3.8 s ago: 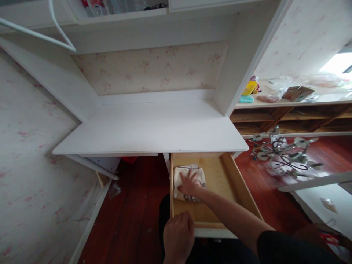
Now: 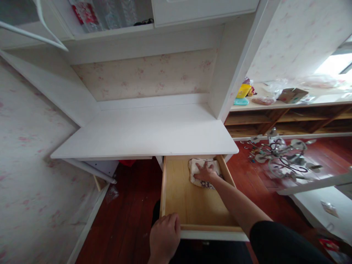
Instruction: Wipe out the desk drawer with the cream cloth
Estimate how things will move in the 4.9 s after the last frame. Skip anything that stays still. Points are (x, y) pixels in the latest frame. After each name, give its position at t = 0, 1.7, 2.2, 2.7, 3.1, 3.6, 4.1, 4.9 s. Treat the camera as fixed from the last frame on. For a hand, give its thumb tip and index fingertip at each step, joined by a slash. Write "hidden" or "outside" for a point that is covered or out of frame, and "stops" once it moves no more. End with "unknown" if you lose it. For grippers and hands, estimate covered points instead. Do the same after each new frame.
cream cloth with dark pattern: hidden hidden (181, 174) (205, 173) (208, 190) (205, 200) (182, 197) (187, 172)

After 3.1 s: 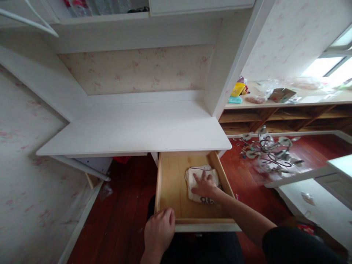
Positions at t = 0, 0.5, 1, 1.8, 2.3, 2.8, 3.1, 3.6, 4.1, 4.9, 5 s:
cream cloth with dark pattern: (202, 185) (199, 194) (177, 192) (182, 167) (200, 169) (205, 196) (198, 194) (177, 190) (176, 171) (174, 174) (174, 173)
right hand: (193, 191)/(195, 174) (188, 205)/(189, 183) (164, 204)/(165, 187) (172, 172)/(174, 162) (191, 174)/(193, 162) (199, 213)/(197, 185) (188, 210)/(189, 185) (165, 201)/(165, 186) (174, 192)/(171, 171) (176, 175)/(176, 176) (175, 172)/(176, 174)

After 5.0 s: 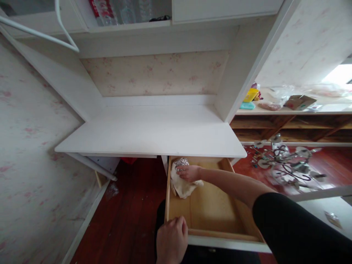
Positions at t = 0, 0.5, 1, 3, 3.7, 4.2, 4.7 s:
cream cloth with dark pattern: (184, 178) (190, 172) (217, 176) (177, 173) (177, 175) (179, 168) (218, 171)
right hand: (186, 178)/(186, 180) (195, 173)/(193, 173) (225, 181)/(223, 181) (171, 160)/(169, 163) (182, 180)/(179, 184) (182, 173)/(182, 173) (221, 176)/(219, 177)

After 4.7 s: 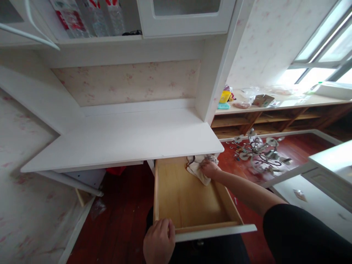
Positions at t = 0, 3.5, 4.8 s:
cream cloth with dark pattern: (201, 168) hidden (208, 194)

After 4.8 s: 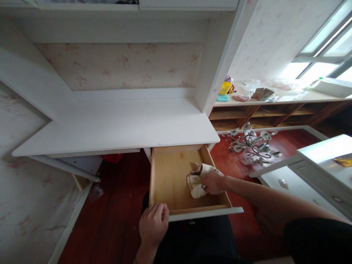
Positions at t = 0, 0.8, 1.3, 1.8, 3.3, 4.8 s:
cream cloth with dark pattern: (201, 180) (171, 197) (161, 185) (160, 165) (155, 197) (215, 186)
left hand: (164, 205)/(164, 214) (160, 208)/(162, 216) (159, 208)/(162, 216) (158, 207)/(161, 214) (138, 218)/(142, 217) (166, 207)/(169, 210)
right hand: (207, 189)/(205, 186) (168, 197)/(167, 193) (156, 166)/(151, 171) (152, 155)/(154, 155) (149, 220)/(144, 219) (222, 199)/(209, 189)

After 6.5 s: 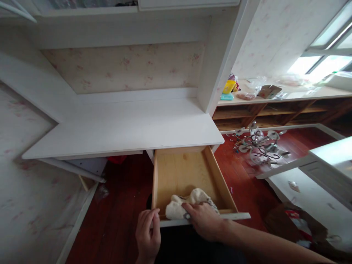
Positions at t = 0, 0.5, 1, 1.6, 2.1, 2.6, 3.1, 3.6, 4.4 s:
cream cloth with dark pattern: (190, 205) (158, 207) (148, 191) (153, 169) (148, 175) (166, 218) (237, 195) (254, 185) (201, 161)
wooden desk drawer with white front: (189, 183) (191, 183) (191, 182) (189, 182) (189, 181) (189, 180) (185, 175) (184, 158) (182, 152)
left hand: (155, 217)/(160, 212) (133, 229)/(135, 225) (146, 222)/(150, 217) (145, 222)/(151, 219) (149, 227)/(148, 217) (148, 222)/(147, 216) (151, 207)/(145, 201) (153, 170)/(147, 162) (156, 149)/(156, 140)
right hand: (194, 219)/(183, 210) (147, 226)/(141, 215) (154, 195)/(149, 186) (154, 178)/(146, 174) (153, 189)/(141, 183) (175, 237)/(164, 234) (265, 213)/(246, 200) (259, 182)/(258, 177) (205, 159)/(203, 156)

